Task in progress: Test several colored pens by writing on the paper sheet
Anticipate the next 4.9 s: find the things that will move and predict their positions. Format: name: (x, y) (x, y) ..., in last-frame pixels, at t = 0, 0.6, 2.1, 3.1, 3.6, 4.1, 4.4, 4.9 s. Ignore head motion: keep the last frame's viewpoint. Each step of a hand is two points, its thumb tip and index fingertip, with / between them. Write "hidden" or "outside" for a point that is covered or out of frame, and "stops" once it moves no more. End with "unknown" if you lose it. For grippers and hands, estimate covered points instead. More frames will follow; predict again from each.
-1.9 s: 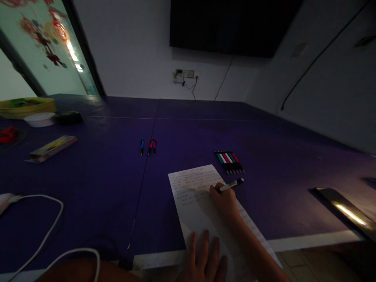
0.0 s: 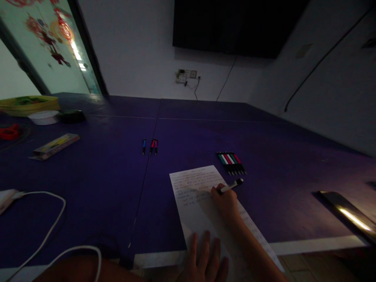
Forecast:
white pen with black grip: (228, 187) (229, 187) (230, 187) (230, 181) (235, 187) stops

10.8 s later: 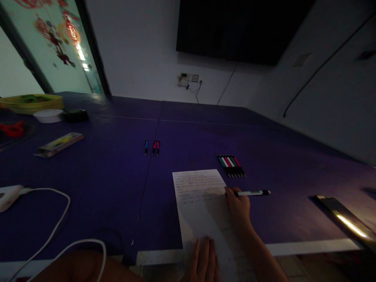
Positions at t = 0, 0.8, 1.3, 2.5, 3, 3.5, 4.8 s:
white pen with black grip: (247, 193) (241, 191) (244, 192) (235, 176) (218, 168) (211, 166) (206, 178)
white paper sheet with handwriting: (210, 219) (210, 208) stops
left hand: (220, 273)/(215, 257) (214, 272)/(222, 261) (214, 271)/(222, 262) (221, 260)/(214, 243) unknown
right hand: (226, 188)/(229, 198) (225, 192)/(226, 199) (226, 191)/(227, 198) (215, 182)/(219, 182) (212, 166)/(209, 166) (214, 165)/(211, 163) (210, 164)/(203, 166)

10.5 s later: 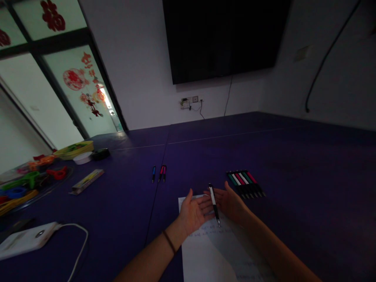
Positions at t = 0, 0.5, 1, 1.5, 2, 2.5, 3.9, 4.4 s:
left hand: (192, 190)/(210, 198) (192, 190)/(210, 198) (192, 190)/(211, 197) (192, 190)/(211, 197) (192, 190)/(211, 197) (192, 190)/(210, 197) (193, 190)/(211, 196) (210, 205)/(213, 200)
right hand: (221, 183)/(209, 190) (220, 184)/(209, 190) (220, 184)/(209, 189) (220, 184)/(209, 190) (220, 184)/(209, 190) (220, 184)/(209, 190) (213, 190)/(209, 192) (210, 195)/(205, 195)

